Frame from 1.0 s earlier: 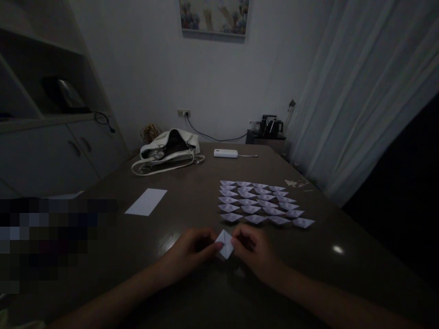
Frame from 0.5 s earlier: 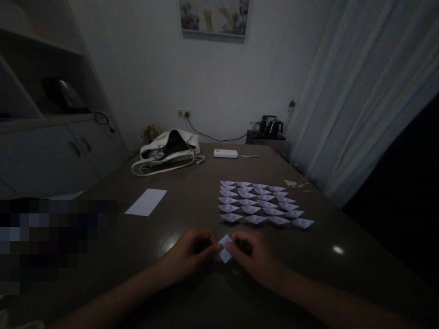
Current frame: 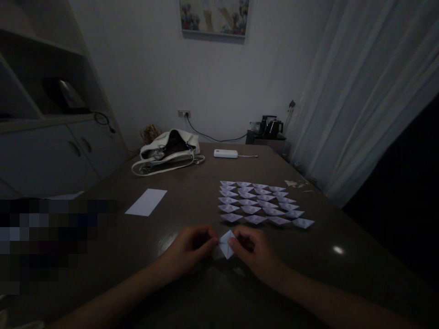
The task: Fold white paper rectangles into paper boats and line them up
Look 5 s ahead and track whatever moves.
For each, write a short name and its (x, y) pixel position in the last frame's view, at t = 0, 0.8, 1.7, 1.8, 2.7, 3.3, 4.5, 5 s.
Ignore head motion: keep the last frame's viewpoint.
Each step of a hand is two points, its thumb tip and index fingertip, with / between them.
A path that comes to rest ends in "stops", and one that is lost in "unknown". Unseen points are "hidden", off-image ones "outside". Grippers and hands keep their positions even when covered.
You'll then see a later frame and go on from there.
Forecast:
folded white paper: (228, 244) (227, 245) (224, 242) (224, 242) (223, 242) (223, 243) (221, 247) (220, 249)
left hand: (220, 239)/(216, 248) (221, 241)/(220, 245) (222, 247)/(220, 239) (222, 248)/(222, 238) (222, 249)/(228, 236) (221, 245)/(228, 238) (222, 241)/(219, 247) (225, 246)/(220, 250)
right hand: (228, 240)/(233, 250) (227, 240)/(230, 250) (225, 249)/(224, 239) (225, 250)/(224, 239) (223, 250)/(224, 239) (224, 246)/(224, 241) (226, 241)/(225, 244) (225, 244)/(223, 248)

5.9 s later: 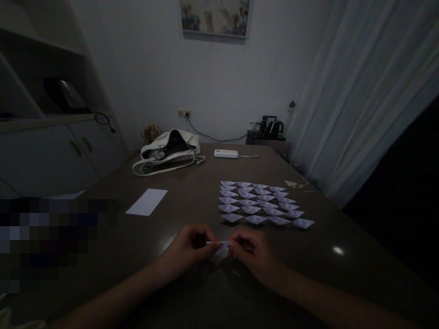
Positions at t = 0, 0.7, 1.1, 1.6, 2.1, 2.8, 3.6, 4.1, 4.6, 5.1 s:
folded white paper: (220, 250) (222, 255) (221, 257) (223, 259) (223, 258) (222, 243) (215, 216) (206, 232) (208, 223) (211, 219)
left hand: (223, 245)/(216, 250) (225, 253)/(217, 256) (226, 255)/(218, 259) (226, 254)/(220, 259) (222, 250)/(215, 258) (220, 242)/(214, 250) (217, 216)/(209, 235) (215, 216)/(211, 242) (209, 210)/(204, 234) (210, 212)/(207, 232)
right hand: (228, 242)/(228, 253) (227, 251)/(226, 255) (224, 253)/(225, 259) (227, 255)/(229, 263) (224, 254)/(229, 260) (222, 245)/(229, 254) (215, 214)/(219, 226) (207, 223)/(207, 235) (206, 228)/(209, 239) (214, 219)/(219, 232)

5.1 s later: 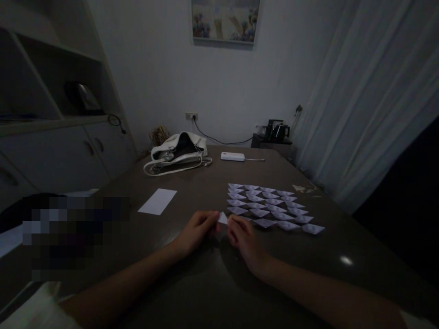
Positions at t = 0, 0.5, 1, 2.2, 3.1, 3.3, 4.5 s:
folded white paper: (222, 220) (221, 227) (222, 225) (219, 227) (223, 229) (223, 229) (224, 234)
left hand: (222, 213)/(218, 233) (225, 217)/(216, 231) (223, 218)/(222, 226) (221, 219)/(215, 227) (223, 220)/(219, 230) (223, 221)/(218, 232) (225, 224)/(218, 236)
right hand: (225, 220)/(229, 233) (223, 223)/(231, 235) (225, 224)/(230, 236) (218, 223)/(221, 240) (220, 225)/(222, 246) (220, 227)/(223, 248) (227, 218)/(232, 255)

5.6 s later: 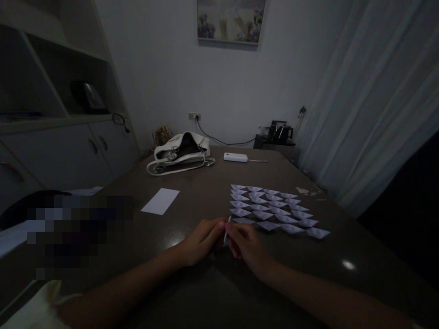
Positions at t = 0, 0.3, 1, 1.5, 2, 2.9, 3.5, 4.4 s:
left hand: (226, 223)/(225, 242) (231, 232)/(231, 240) (227, 227)/(228, 242) (225, 224)/(227, 241) (225, 227)/(223, 241) (232, 241)/(227, 241) (237, 255)/(229, 233) (229, 230)/(225, 232)
right hand: (226, 223)/(229, 246) (227, 222)/(229, 245) (226, 221)/(228, 245) (226, 224)/(227, 247) (230, 227)/(231, 246) (224, 231)/(230, 246) (223, 239)/(232, 256) (227, 221)/(227, 244)

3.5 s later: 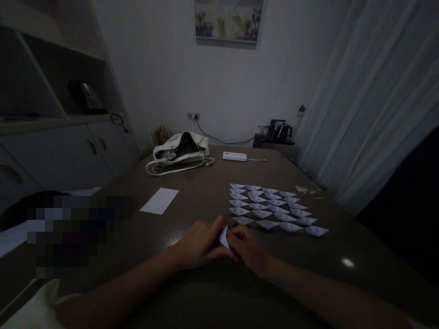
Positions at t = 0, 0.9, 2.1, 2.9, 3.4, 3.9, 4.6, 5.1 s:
folded white paper: (224, 237) (220, 226) (219, 223) (221, 231) (221, 233) (222, 235) (219, 243) (218, 244)
left hand: (236, 254)/(228, 232) (227, 229)/(223, 231) (227, 220)/(226, 234) (227, 222)/(226, 242) (226, 220)/(222, 243) (228, 223)/(221, 245) (228, 225)/(215, 252) (228, 225)/(214, 253)
right hand: (222, 238)/(230, 255) (226, 220)/(226, 243) (223, 226)/(224, 222) (223, 226)/(223, 223) (222, 226)/(225, 228) (224, 228)/(225, 231) (222, 236)/(228, 244) (220, 238)/(222, 250)

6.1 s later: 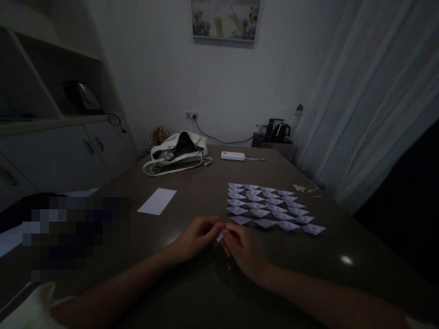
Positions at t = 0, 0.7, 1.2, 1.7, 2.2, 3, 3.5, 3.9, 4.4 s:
folded white paper: (220, 236) (221, 225) (223, 224) (223, 225) (225, 228) (224, 232) (222, 226) (222, 226) (221, 233)
left hand: (225, 224)/(219, 237) (226, 224)/(220, 232) (225, 223)/(219, 229) (224, 218)/(219, 223) (226, 221)/(222, 227) (227, 224)/(222, 229) (223, 218)/(217, 224) (223, 218)/(217, 223) (223, 224)/(219, 230)
right hand: (222, 229)/(224, 243) (223, 225)/(225, 240) (219, 227)/(217, 246) (219, 228)/(217, 246) (220, 227)/(216, 248) (224, 221)/(220, 248) (216, 229)/(213, 249) (216, 230)/(214, 245) (222, 225)/(225, 231)

